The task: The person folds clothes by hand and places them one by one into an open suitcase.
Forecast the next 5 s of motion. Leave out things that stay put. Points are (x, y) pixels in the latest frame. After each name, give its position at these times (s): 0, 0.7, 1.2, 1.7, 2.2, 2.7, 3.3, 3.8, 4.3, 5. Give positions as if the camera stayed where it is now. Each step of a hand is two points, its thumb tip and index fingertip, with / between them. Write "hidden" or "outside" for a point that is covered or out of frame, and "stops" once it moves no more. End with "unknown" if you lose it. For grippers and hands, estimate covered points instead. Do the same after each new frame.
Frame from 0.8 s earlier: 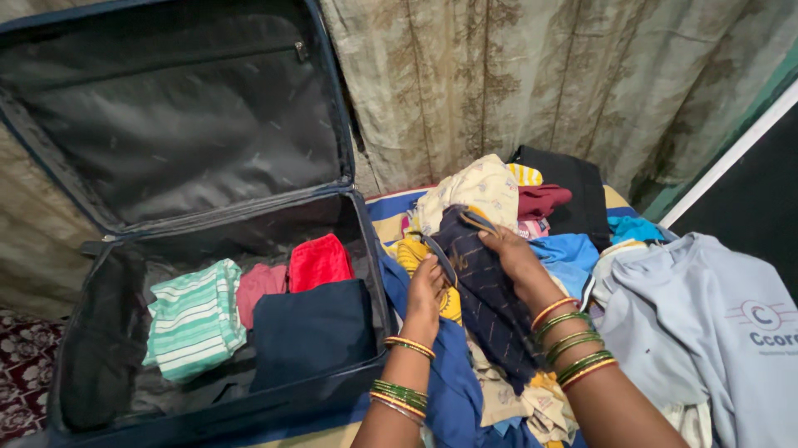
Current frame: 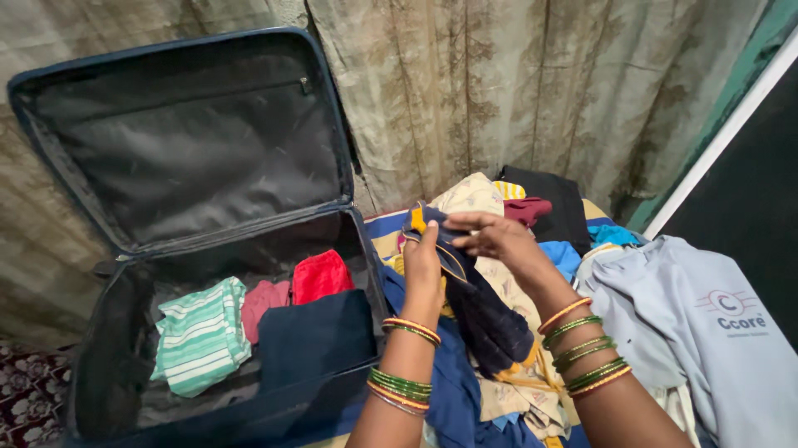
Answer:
navy and orange child's shirt: (480, 299) (450, 263) (457, 235) (452, 230) (454, 224) (460, 225) (471, 241) (463, 240) (457, 238) (459, 229)
left hand: (433, 222)/(440, 218) (395, 187)/(407, 179) (372, 163)/(382, 157) (360, 167)/(371, 159) (358, 168)/(361, 157) (356, 165)/(364, 158) (399, 180)/(386, 172) (372, 166)/(369, 154) (369, 176)/(383, 178) (385, 165)/(404, 161)
right hand: (477, 240)/(453, 222) (500, 227)/(503, 214) (521, 198)/(515, 154) (539, 173)/(537, 156) (540, 150)/(531, 127) (545, 135)/(533, 126) (522, 158)/(524, 148) (509, 189)/(507, 158) (497, 173)/(512, 178) (501, 160)/(491, 161)

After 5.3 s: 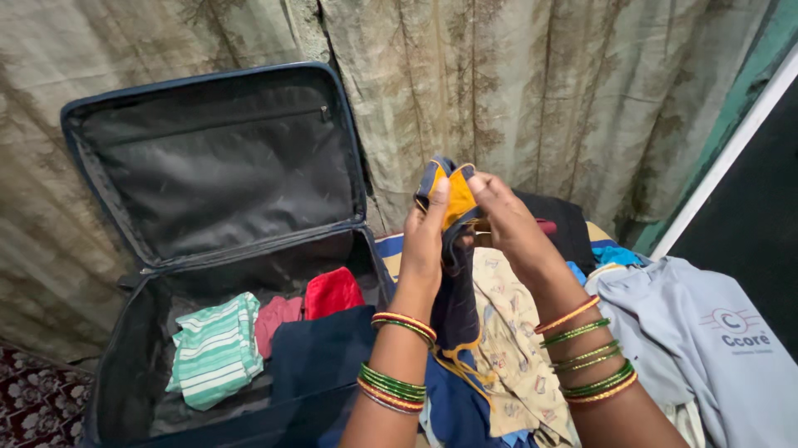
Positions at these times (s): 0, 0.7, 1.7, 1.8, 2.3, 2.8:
navy and orange child's shirt: (455, 255) (449, 264) (454, 283) (451, 282) (454, 294) (457, 274)
left hand: (440, 186)/(455, 183) (408, 206)/(425, 197) (427, 252)/(421, 235) (426, 248)/(416, 229) (443, 243)/(435, 220) (423, 264)/(416, 251)
right hand: (477, 186)/(460, 181) (469, 241)/(472, 203) (481, 235)/(484, 246) (479, 240)/(496, 245) (444, 282)/(448, 246) (464, 235)/(458, 234)

